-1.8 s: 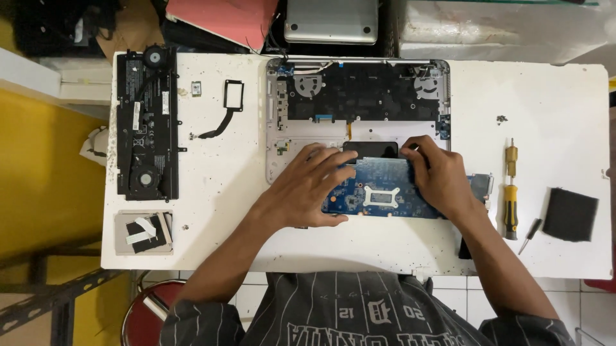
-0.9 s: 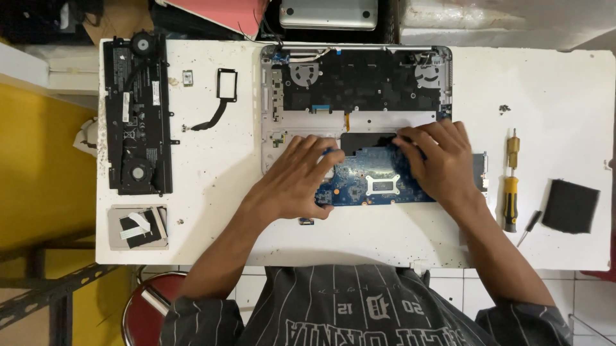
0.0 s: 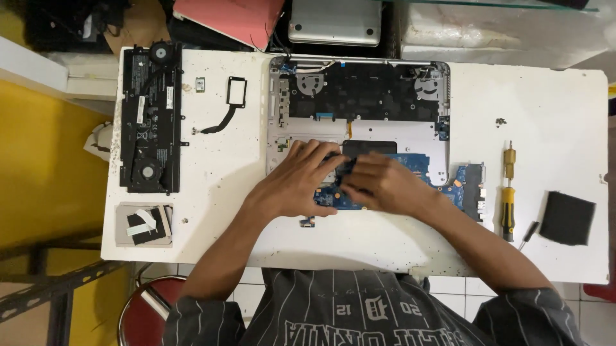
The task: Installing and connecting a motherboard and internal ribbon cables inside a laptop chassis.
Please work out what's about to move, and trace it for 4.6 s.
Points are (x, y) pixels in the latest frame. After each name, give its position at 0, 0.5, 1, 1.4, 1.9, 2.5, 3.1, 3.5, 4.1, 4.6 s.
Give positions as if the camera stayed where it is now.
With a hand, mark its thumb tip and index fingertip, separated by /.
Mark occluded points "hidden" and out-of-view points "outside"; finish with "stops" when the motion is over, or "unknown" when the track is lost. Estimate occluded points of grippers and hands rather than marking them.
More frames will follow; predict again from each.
small dark cleaning cloth: (345, 171) (343, 169) (342, 168) (340, 171) (338, 175) (343, 176) (358, 175) (354, 176) stops
left hand: (334, 214)/(343, 164) (331, 215)/(348, 153) (338, 194)/(336, 159) (336, 188)/(331, 178) (335, 193)/(330, 176) (334, 196)/(330, 178) (344, 195)/(341, 174) (348, 187)/(346, 176) (350, 186)/(348, 174) (348, 189)/(347, 179)
right hand: (340, 191)/(346, 188) (340, 171)/(342, 168) (346, 175)/(349, 171) (346, 168)/(347, 165) (341, 180)/(345, 179) (339, 193)/(341, 190) (365, 185)/(359, 173) (358, 186)/(352, 174) stops

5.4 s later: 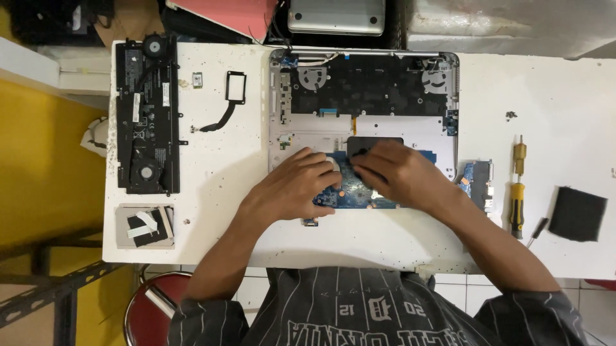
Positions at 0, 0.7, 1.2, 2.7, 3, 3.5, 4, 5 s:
small dark cleaning cloth: (350, 171) (342, 163) (341, 161) (336, 184) (333, 189) (322, 206) (316, 200) hidden
left hand: (333, 213)/(333, 188) (330, 213)/(327, 194) (329, 214)/(323, 196) (321, 193)/(328, 159) (321, 192)/(327, 157) (313, 194)/(321, 157) stops
right hand: (353, 170)/(353, 166) (340, 164)/(338, 160) (337, 159)/(337, 158) (334, 203)/(338, 205) (328, 210)/(330, 210) (322, 226)/(318, 223) (314, 222)/(318, 220) (306, 215)/(303, 211)

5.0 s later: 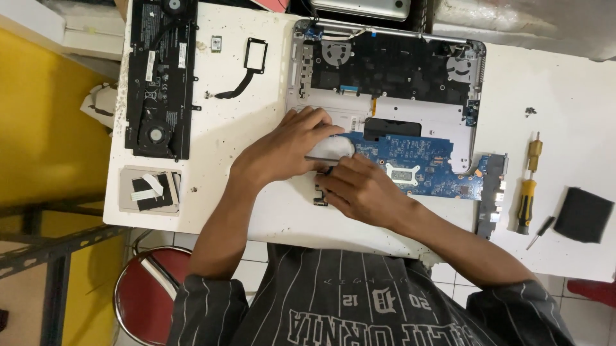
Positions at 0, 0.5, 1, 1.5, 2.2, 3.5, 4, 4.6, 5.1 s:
blue laptop motherboard: (414, 168) (415, 167) (415, 166) (420, 164) (420, 165) (447, 141) (398, 128) (363, 120) (361, 120)
small dark cleaning cloth: hidden hidden (331, 180) (355, 172) (469, 181) hidden hidden hidden hidden
left hand: (327, 169)/(340, 134) (325, 169)/(340, 135) (326, 168)/(340, 134) (332, 175)/(345, 130) (353, 191)/(377, 135) (366, 214)/(393, 144) (357, 207)/(396, 147) (356, 197)/(387, 179) (352, 198)/(383, 184)
right hand: (323, 188)/(320, 185) (317, 210)/(322, 214) (320, 205)/(326, 207) (353, 193)/(346, 192) (491, 153)/(488, 150) (495, 95)/(491, 86) (396, 82)/(391, 73) (351, 74)/(345, 71) (347, 80)/(342, 73)

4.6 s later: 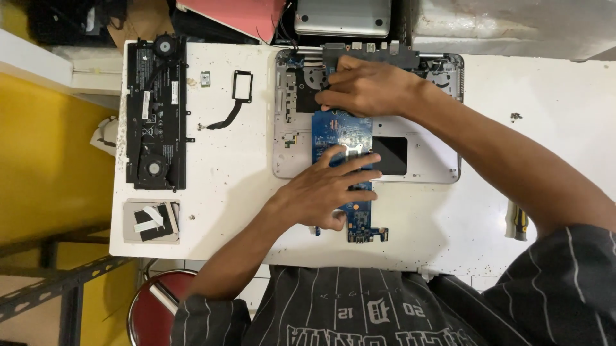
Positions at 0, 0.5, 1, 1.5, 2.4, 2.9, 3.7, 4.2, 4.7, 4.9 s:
left hand: (344, 216)/(371, 197) (340, 217)/(368, 202) (332, 214)/(366, 205) (346, 229)/(366, 212) (346, 232)/(367, 214) (350, 232)/(369, 222) (353, 235)/(367, 224) stops
right hand: (328, 100)/(321, 98) (324, 105)/(319, 100) (375, 181)/(369, 174) (382, 232)/(377, 231) (386, 239)/(389, 234) (376, 243)/(376, 236) (379, 245)/(383, 240) (372, 256)/(377, 252) (382, 253)/(389, 248) (381, 256)/(390, 251)

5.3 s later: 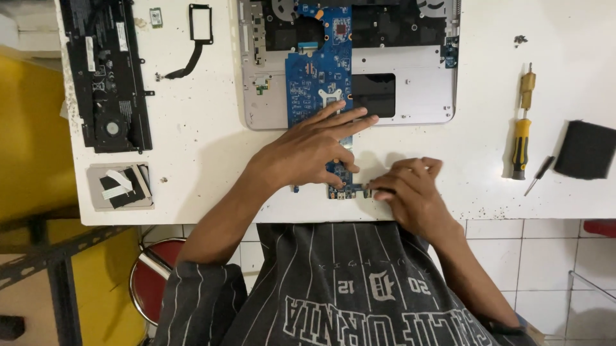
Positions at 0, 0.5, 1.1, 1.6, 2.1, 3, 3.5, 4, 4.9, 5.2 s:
small dark cleaning cloth: hidden hidden (354, 189) (346, 184) (347, 178) (341, 178) (338, 177) (337, 177) (334, 175) (334, 171)
left hand: (336, 188)/(353, 172) (335, 188)/(352, 171) (335, 189)/(351, 172) (334, 187)/(347, 171) (334, 185)/(347, 171) (332, 183)/(346, 171) (330, 181)/(350, 167) (324, 172)/(353, 159) (324, 173)/(353, 158) (322, 170)/(354, 153)
right hand: (370, 195)/(371, 187) (364, 205)/(367, 201) (350, 206)/(351, 202) (343, 202)/(342, 198) (355, 187)/(351, 185) (347, 188)/(343, 184) (337, 198)/(334, 191) (321, 199)/(320, 193) (325, 202)/(327, 199) (326, 203)/(328, 197)

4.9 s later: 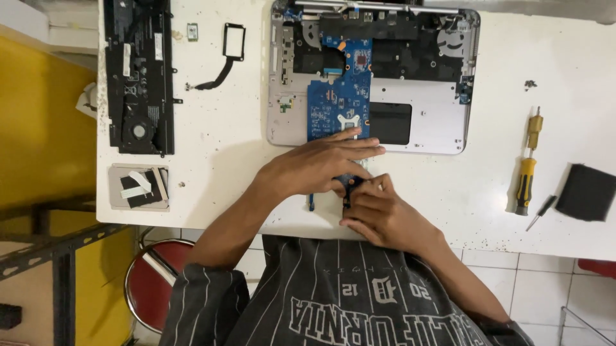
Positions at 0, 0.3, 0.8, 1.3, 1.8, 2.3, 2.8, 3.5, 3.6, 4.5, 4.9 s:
blue laptop motherboard: (341, 109) (340, 107) (341, 109) (345, 121) (347, 122) (344, 119) (354, 122) (437, 106) (435, 133) (417, 161) (413, 170)
left hand: (339, 192)/(369, 180) (338, 188)/(370, 176) (335, 190)/(383, 159) (332, 193)/(366, 116) (331, 191)/(364, 122) (329, 192)/(361, 120) (335, 196)/(363, 119) (357, 175)/(355, 96) (363, 181)/(365, 103) (354, 193)/(383, 125) (353, 199)/(379, 133)
right hand: (340, 220)/(342, 218) (340, 221)/(342, 215) (343, 221)/(346, 218) (345, 210)/(350, 209) (440, 92)/(417, 109) (373, 59)/(377, 73) (369, 61)/(370, 80) (544, 114)/(524, 141) (531, 151)/(512, 174) (457, 215)/(448, 236) (461, 156)/(453, 152)

